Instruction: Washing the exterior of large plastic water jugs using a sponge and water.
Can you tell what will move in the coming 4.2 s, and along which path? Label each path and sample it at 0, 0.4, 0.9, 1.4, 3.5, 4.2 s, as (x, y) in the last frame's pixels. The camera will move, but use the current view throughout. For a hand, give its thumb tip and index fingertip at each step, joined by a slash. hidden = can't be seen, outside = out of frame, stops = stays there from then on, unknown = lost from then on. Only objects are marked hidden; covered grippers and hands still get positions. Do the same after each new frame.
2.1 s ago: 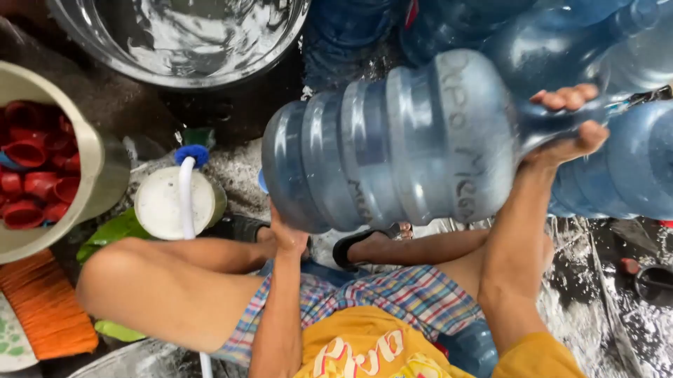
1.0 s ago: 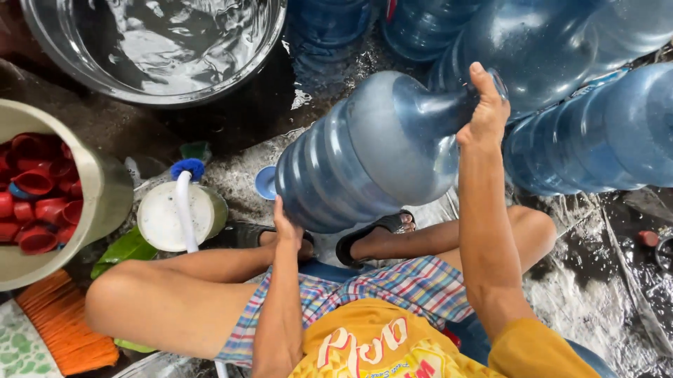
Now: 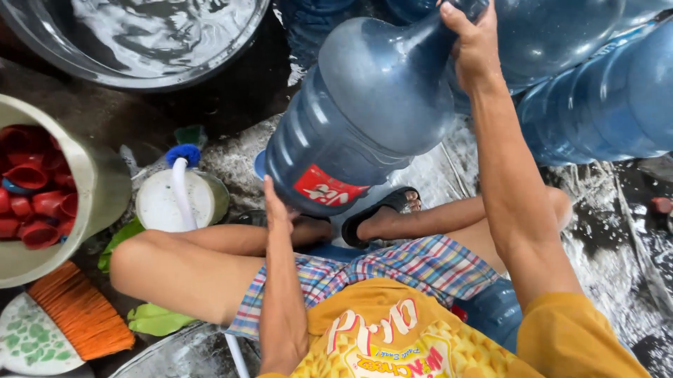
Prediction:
large blue plastic water jug: (363, 110) (365, 113) (364, 104) (371, 113) (391, 103) (424, 61)
small black and white scrubbing sponge: hidden hidden hidden hidden (213, 219) outside
left hand: (269, 177)/(288, 176) (271, 183)/(288, 174) (271, 182)/(292, 171) (274, 183)/(286, 176) (185, 171)/(190, 164) (199, 160)/(202, 155)
right hand: (445, 14)/outside (452, 17)/(462, 7) (466, 25)/(474, 34) (481, 28)/(478, 26) (481, 12)/(488, 2) (436, 8)/(471, 2)

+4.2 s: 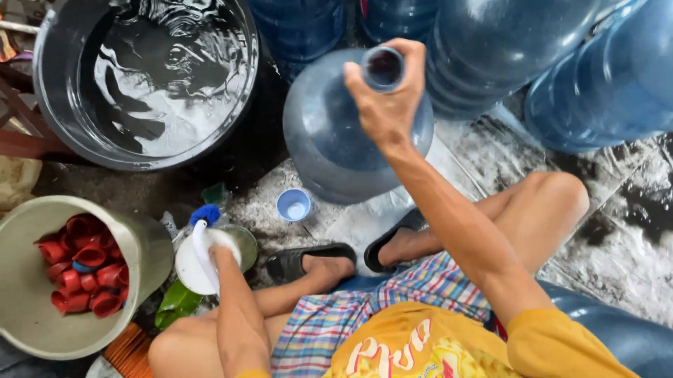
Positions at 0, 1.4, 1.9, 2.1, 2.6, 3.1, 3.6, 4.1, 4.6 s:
large blue plastic water jug: (355, 124) (354, 132) (351, 133) (349, 132) (345, 131) (332, 136) (329, 129) (324, 128) (339, 131)
small black and white scrubbing sponge: (0, 0) (218, 252) (221, 251) (210, 250) (230, 217) (308, 199) (278, 171) (270, 161) (286, 143)
left hand: (203, 227)/(207, 219) (220, 249)/(216, 251) (218, 251)/(217, 252) (211, 257)/(209, 256) (240, 216)/(221, 218) (324, 187)/(279, 178) (288, 174)/(256, 163) (274, 162)/(251, 150) (296, 146)/(258, 134)
right hand: (354, 73)/(385, 61) (323, 102)/(348, 67) (326, 98)/(356, 63) (324, 99)/(351, 63) (324, 113)/(347, 68) (325, 120)/(338, 83) (328, 116)/(341, 82) (322, 114)/(334, 81) (329, 109)/(344, 77)

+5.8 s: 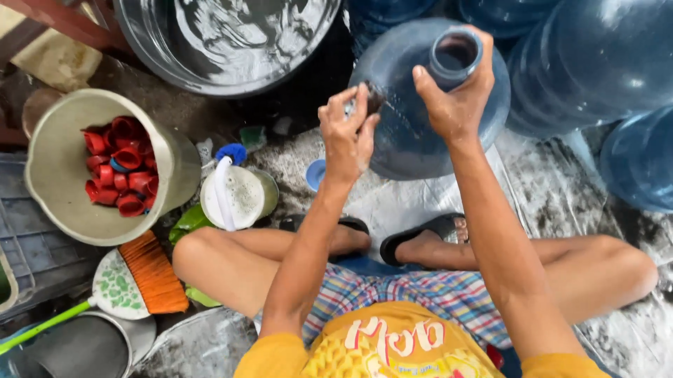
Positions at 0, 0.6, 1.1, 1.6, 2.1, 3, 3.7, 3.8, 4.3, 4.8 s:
large blue plastic water jug: (429, 99) (427, 97) (428, 98) (425, 96) (419, 97) (427, 100) (426, 106) (426, 101) (430, 103) (424, 115)
small black and white scrubbing sponge: (370, 99) (351, 121) (371, 162) (369, 161) (342, 133) (381, 124) (378, 107) (405, 135) (388, 114) (390, 128)
left hand: (385, 135)/(384, 110) (372, 151)/(359, 121) (358, 148)/(337, 129) (362, 158)/(336, 139) (342, 140)/(320, 121) (380, 131)/(352, 95) (393, 112)/(368, 71) (408, 139)/(400, 100) (392, 140)/(414, 115) (393, 140)/(395, 115)
right hand: (419, 78)/(449, 46) (420, 78)/(453, 44) (424, 68)/(456, 33) (421, 67)/(453, 31) (418, 71)/(449, 38) (423, 67)/(456, 32) (417, 75)/(447, 40) (420, 73)/(448, 38) (412, 76)/(446, 49) (404, 68)/(440, 52)

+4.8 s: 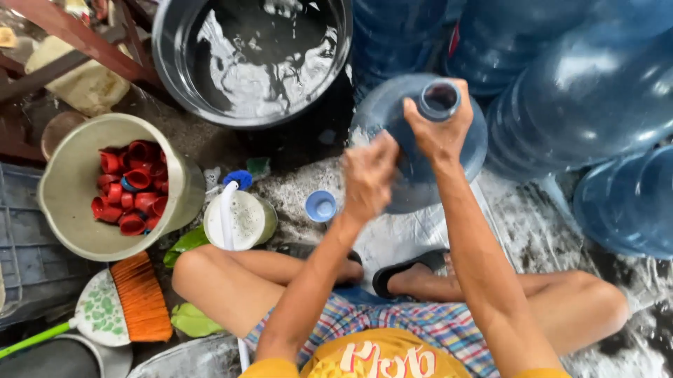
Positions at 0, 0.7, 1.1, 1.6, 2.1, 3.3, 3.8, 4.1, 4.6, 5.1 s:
small black and white scrubbing sponge: (387, 150) (371, 128) (377, 127) (401, 174) (369, 180) (364, 177) (379, 202) (353, 153) (396, 176) (384, 133)
left hand: (389, 162)/(392, 139) (382, 144)/(383, 116) (379, 146)/(381, 118) (395, 184)/(403, 164) (375, 184)/(364, 159) (363, 174)/(340, 155) (371, 192)/(349, 173) (351, 160)/(335, 141) (411, 184)/(413, 153) (395, 156)/(389, 122)
right hand: (401, 99)/(432, 88) (415, 119)/(432, 93) (415, 119)/(432, 94) (418, 116)/(433, 91) (414, 118)/(431, 94) (417, 104)/(435, 83) (420, 111)/(439, 86) (413, 106)/(434, 85) (421, 107)/(440, 84) (419, 106)/(430, 81)

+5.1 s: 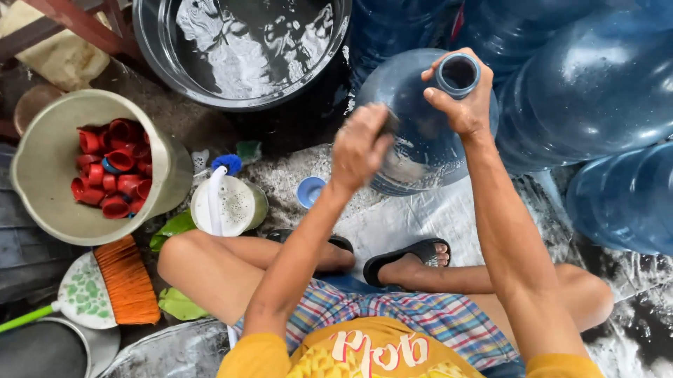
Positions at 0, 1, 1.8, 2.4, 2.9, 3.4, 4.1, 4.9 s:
large blue plastic water jug: (425, 121) (427, 123) (425, 117) (417, 108) (403, 106) (394, 99) (395, 101) (411, 107)
small black and white scrubbing sponge: (385, 123) (410, 147) (378, 112) (361, 114) (341, 107) (340, 126) (376, 172) (376, 175)
left hand: (394, 146)/(391, 112) (410, 156)/(428, 138) (374, 125)/(384, 98) (366, 140)/(365, 113) (349, 130)/(332, 102) (345, 132)/(321, 114) (380, 176)/(376, 167) (383, 176)/(351, 160)
right hand: (424, 96)/(437, 70) (431, 87)/(450, 69) (427, 92)/(443, 65) (425, 89)/(444, 62) (422, 82)/(439, 53) (424, 68)/(436, 41) (423, 71)/(438, 46) (424, 76)/(441, 52)

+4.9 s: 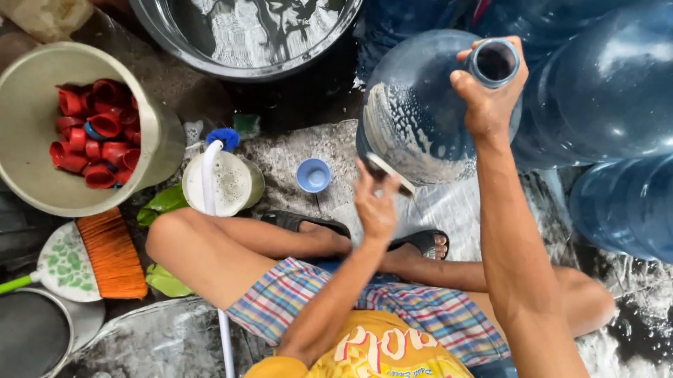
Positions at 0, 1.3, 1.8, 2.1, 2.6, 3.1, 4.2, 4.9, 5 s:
large blue plastic water jug: (439, 108) (434, 117) (436, 115) (441, 111) (454, 114) (453, 120) (443, 121) (431, 124) (432, 117)
small black and white scrubbing sponge: (388, 174) (361, 119) (360, 132) (363, 141) (367, 124) (384, 143) (387, 94) (386, 171) (370, 135)
left hand: (397, 176)/(362, 156) (372, 134)/(351, 107) (366, 136)/(353, 116) (370, 147)/(360, 132) (375, 134)/(359, 112) (389, 156)/(385, 127) (380, 123)/(399, 90) (390, 171)/(376, 145) (382, 153)/(367, 127)
right hand: (457, 76)/(479, 51) (453, 80)/(480, 58) (460, 83)/(486, 55) (465, 86)/(491, 59) (468, 81)/(498, 54) (467, 92)/(493, 68) (454, 90)/(483, 67) (450, 87)/(477, 65) (448, 90)/(475, 68)

